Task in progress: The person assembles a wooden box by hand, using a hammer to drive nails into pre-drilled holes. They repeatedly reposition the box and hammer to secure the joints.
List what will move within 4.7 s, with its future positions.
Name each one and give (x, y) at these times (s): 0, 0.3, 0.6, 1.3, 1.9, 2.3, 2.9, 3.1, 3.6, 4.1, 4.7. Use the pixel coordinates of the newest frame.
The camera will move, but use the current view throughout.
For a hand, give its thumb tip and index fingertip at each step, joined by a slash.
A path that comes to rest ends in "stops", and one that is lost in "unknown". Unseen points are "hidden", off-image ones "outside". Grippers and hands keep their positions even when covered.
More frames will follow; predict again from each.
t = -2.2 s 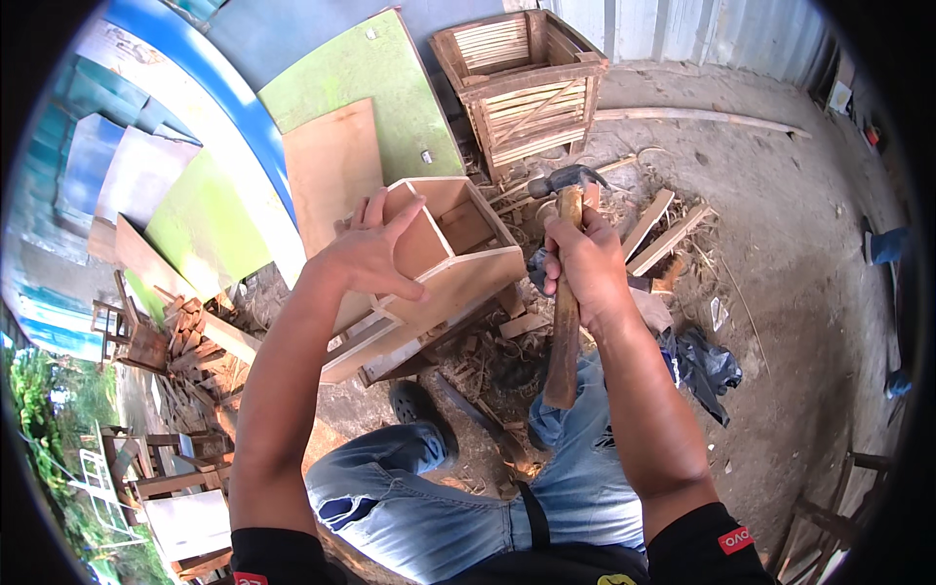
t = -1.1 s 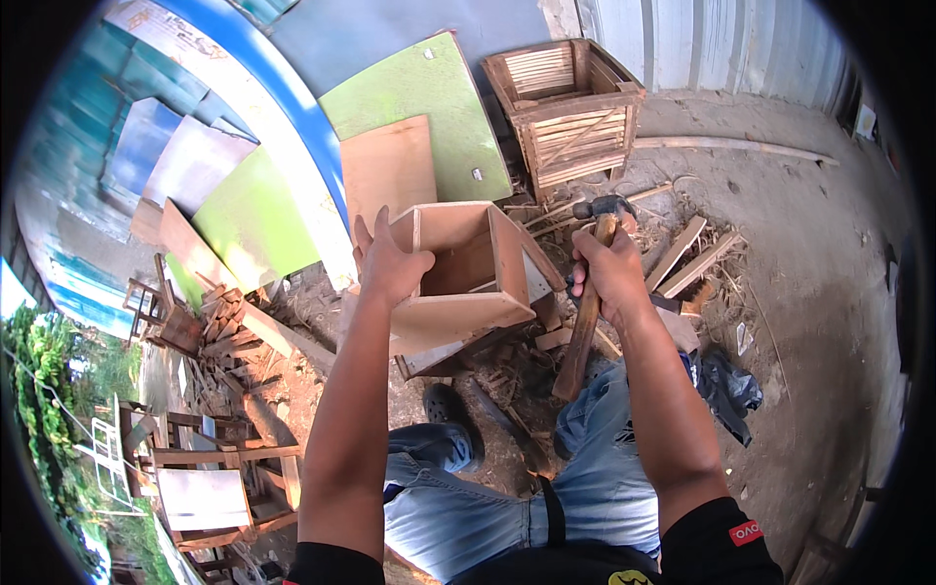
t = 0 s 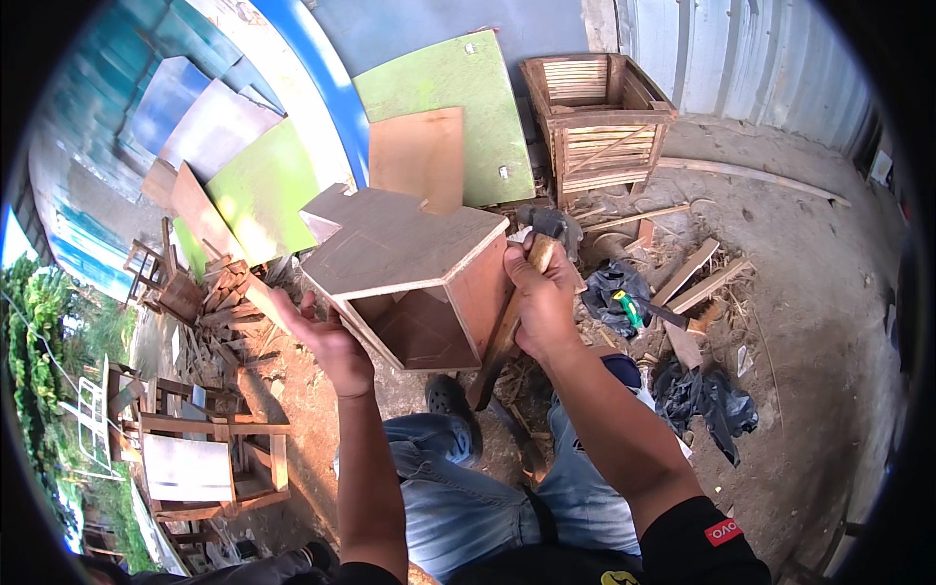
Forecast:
plywood box shaped like a truck: (407, 275) (420, 284) (426, 283) (426, 275) (430, 261) (440, 261) (441, 240) (447, 244) (448, 249) stops
claw hammer with wooden handle: (524, 290) (534, 284) (538, 282) (542, 282) (549, 274) (566, 276) (582, 275) (583, 275) (602, 267) (691, 320) (642, 424)
left hand: (323, 327)/(285, 288) (327, 291)/(358, 276) (342, 320)/(350, 288) (428, 338)/(339, 288) (458, 328)/(362, 276) (474, 328)/(378, 279) (504, 272)/(408, 266) (512, 277)/(421, 273) (509, 297)/(430, 281) (453, 309)/(424, 284) (404, 310)/(394, 286)
right hand: (508, 249)/(517, 246) (516, 253)/(523, 244) (532, 253)/(533, 232) (543, 235)/(544, 218) (566, 223)/(568, 215) (589, 224)/(589, 219) (612, 224)/(610, 219) (611, 224)/(604, 214) (630, 211)/(627, 201) (675, 330)/(678, 332) (640, 415)/(639, 412)

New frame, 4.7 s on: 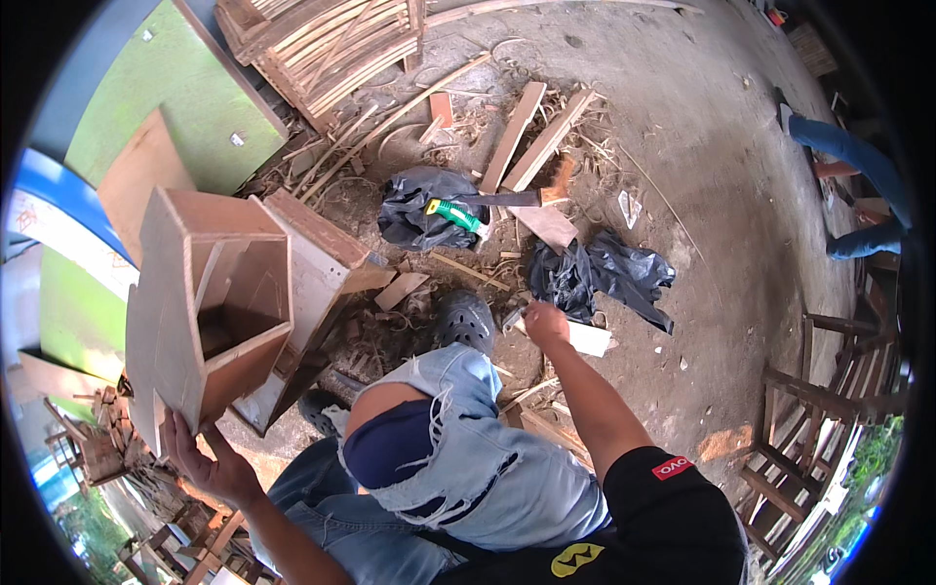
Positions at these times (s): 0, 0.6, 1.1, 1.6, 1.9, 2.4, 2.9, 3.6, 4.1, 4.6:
claw hammer with wooden handle: (538, 328) (541, 336) (541, 336) (541, 336) (541, 336) (541, 336) (541, 336) (549, 314) (597, 227) (549, 280)
small metal nail: hidden hidden hidden (324, 462) (315, 454) (301, 440) hidden hidden (193, 369) (196, 366)
left hand: (199, 424)/(174, 409) (197, 433)/(166, 421) (180, 454)/(152, 441) (271, 405)/(310, 390) (272, 416)/(302, 410) (301, 446)/(300, 412) (234, 425)/(230, 409) (165, 421)/(164, 406) (189, 382)/(195, 365) (197, 380)/(202, 364)
right hand: (531, 313)/(528, 310) (568, 303)/(570, 300) (575, 291)/(574, 289) (340, 460)/(335, 448) (310, 478)/(293, 471) (306, 453)/(290, 434) (535, 268)/(537, 265) (556, 329)/(565, 312) (600, 233)/(600, 221) (566, 271)/(575, 246)

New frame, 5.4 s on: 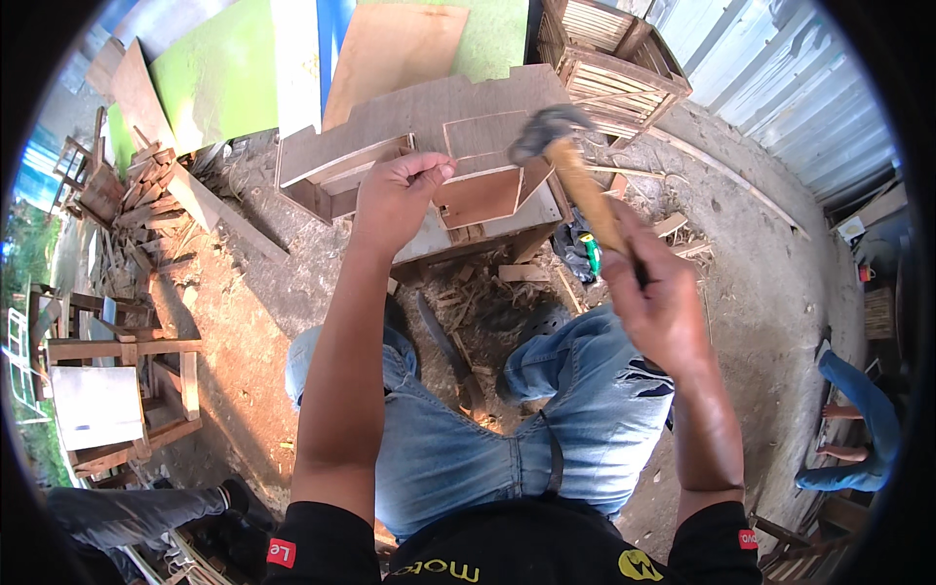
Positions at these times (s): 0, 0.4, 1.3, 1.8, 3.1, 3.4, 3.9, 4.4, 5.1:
claw hammer with wooden handle: (588, 197) (538, 173) (483, 171) (488, 180) (512, 210) (499, 187) (470, 157) (489, 127) (469, 126)
left hand: (447, 170)/(447, 168) (447, 170)/(449, 168) (448, 173)/(445, 165) (445, 171)/(446, 166) (431, 156)/(417, 157) stops
right hand: (610, 255)/(613, 207) (574, 234)/(573, 177) (541, 233)/(528, 167) (540, 236)/(528, 174) (538, 230)/(535, 186) (538, 224)/(541, 167) (544, 221)/(539, 158) (562, 222)/(558, 154) (553, 206)/(553, 139)

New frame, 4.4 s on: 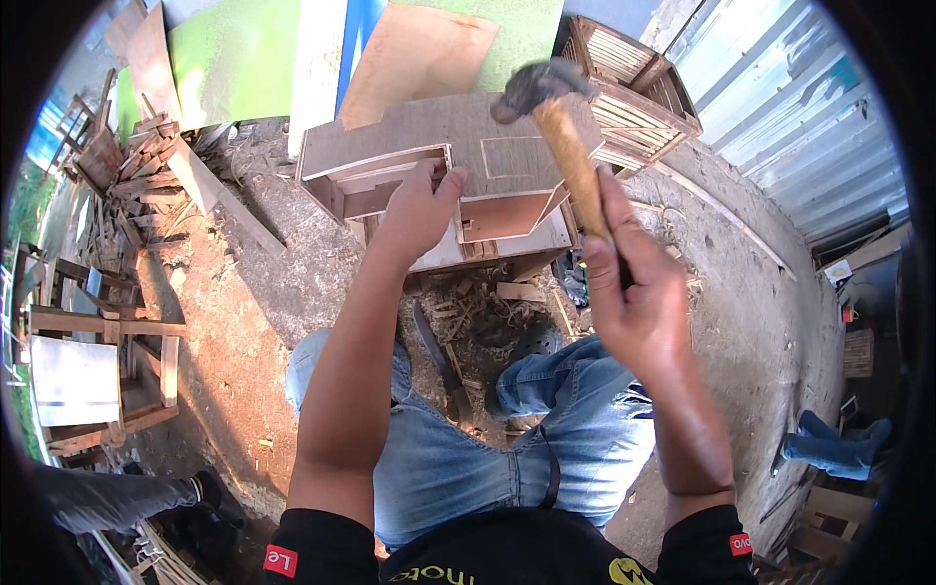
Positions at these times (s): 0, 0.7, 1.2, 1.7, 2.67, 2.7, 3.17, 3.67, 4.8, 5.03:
claw hammer with wooden handle: (576, 168) (568, 169) (560, 176) (599, 207) (521, 210) (522, 209) (584, 222) (534, 254) (533, 287) (617, 270)
left hand: (459, 172)/(441, 169) (461, 170)/(445, 165) (463, 169)/(447, 164) (459, 157)/(450, 161) (465, 155)/(467, 165) (465, 155)/(468, 165) (442, 147)/(456, 166) (438, 224)/(505, 245) (526, 285)/(569, 279) (561, 310)/(574, 314)
right hand: (592, 254)/(597, 190) (589, 240)/(596, 177) (586, 246)/(583, 183) (597, 249)/(606, 214) (543, 259)/(529, 193) (544, 258)/(532, 193) (569, 266)/(584, 234) (506, 305)/(518, 283) (538, 323)/(548, 299) (575, 296)/(587, 290)

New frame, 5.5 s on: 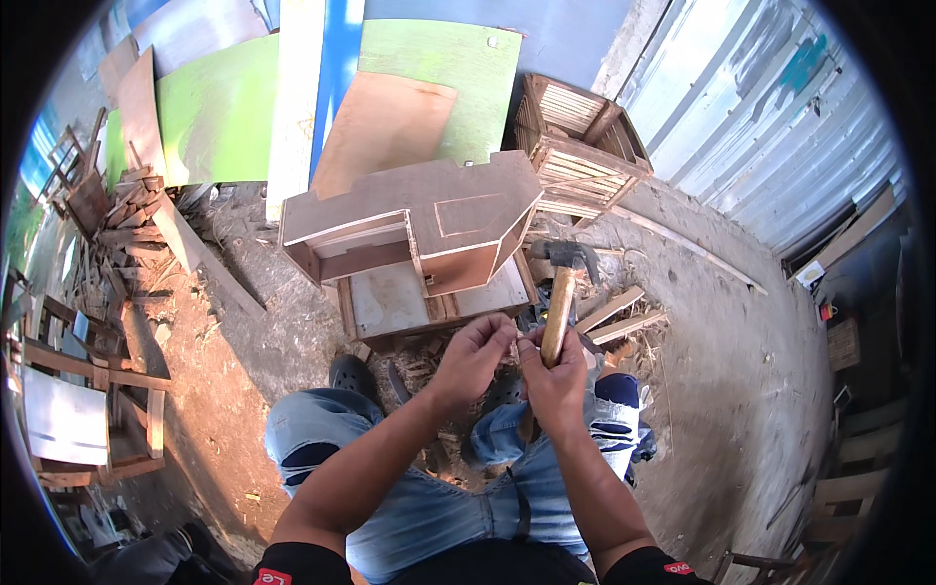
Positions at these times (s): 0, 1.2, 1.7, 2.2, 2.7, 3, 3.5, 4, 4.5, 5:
claw hammer with wooden handle: (557, 314) (578, 317) (571, 308) (535, 256) (542, 261) (542, 264) (540, 263) (534, 261) (541, 263) (573, 227)
small metal nail: (518, 335) (469, 237) (475, 241) hidden hidden hidden hidden hidden hidden hidden
left hand: (508, 326)/(513, 329) (466, 237)/(463, 232) (471, 240)/(470, 238) (480, 243)/(483, 241) (486, 243)/(485, 238) (484, 244)/(482, 238) (485, 245)/(483, 238) (474, 256)/(479, 238) (470, 256)/(480, 237) (470, 253)/(471, 212)
right hand: (526, 343)/(537, 340) (547, 333)/(556, 334) (548, 331)/(556, 319) (547, 304)/(548, 246) (552, 301)/(555, 249) (555, 303)/(557, 248) (556, 304)/(557, 248) (547, 304)/(547, 250) (550, 295)/(554, 240) (572, 288)/(583, 232)

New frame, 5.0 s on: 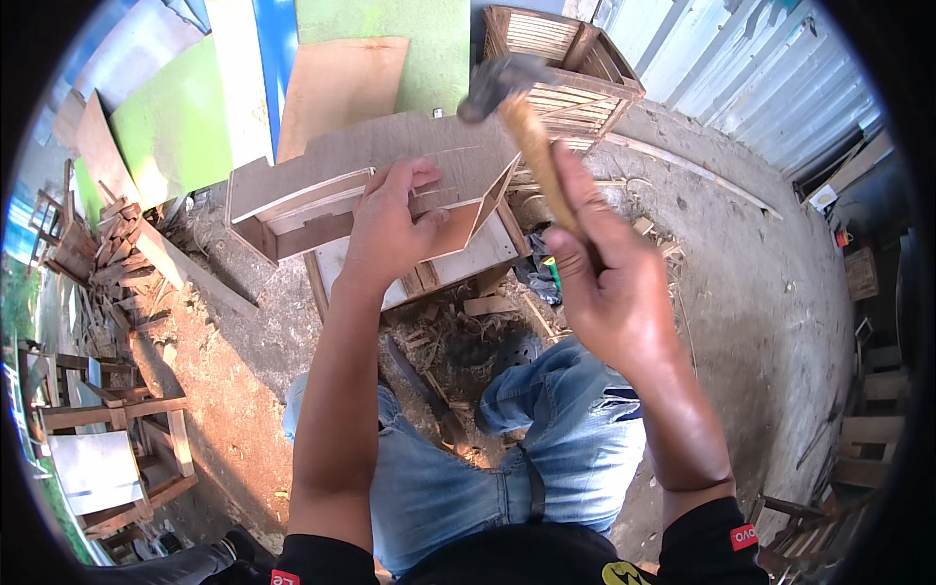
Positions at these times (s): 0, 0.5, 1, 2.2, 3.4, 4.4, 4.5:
plywood box shaped like a truck: (376, 184) (376, 179) (374, 179) (380, 175) (399, 217) (432, 220) (431, 212)
claw hammer with wooden handle: (541, 164) (562, 125) (560, 135) (528, 231) (594, 243) (576, 206) (573, 205)
left hand: (434, 213)/(426, 166) (436, 213)/(425, 168) (439, 212)/(428, 170) (374, 220)/(357, 170) (346, 204)/(342, 212) (354, 237)/(332, 246) (373, 244)/(336, 241)
right hand: (552, 242)/(556, 169) (569, 205)/(570, 128) (553, 223)/(555, 148) (533, 260)/(539, 205) (590, 252)/(605, 218) (557, 197)/(564, 201) (553, 196)/(558, 199)

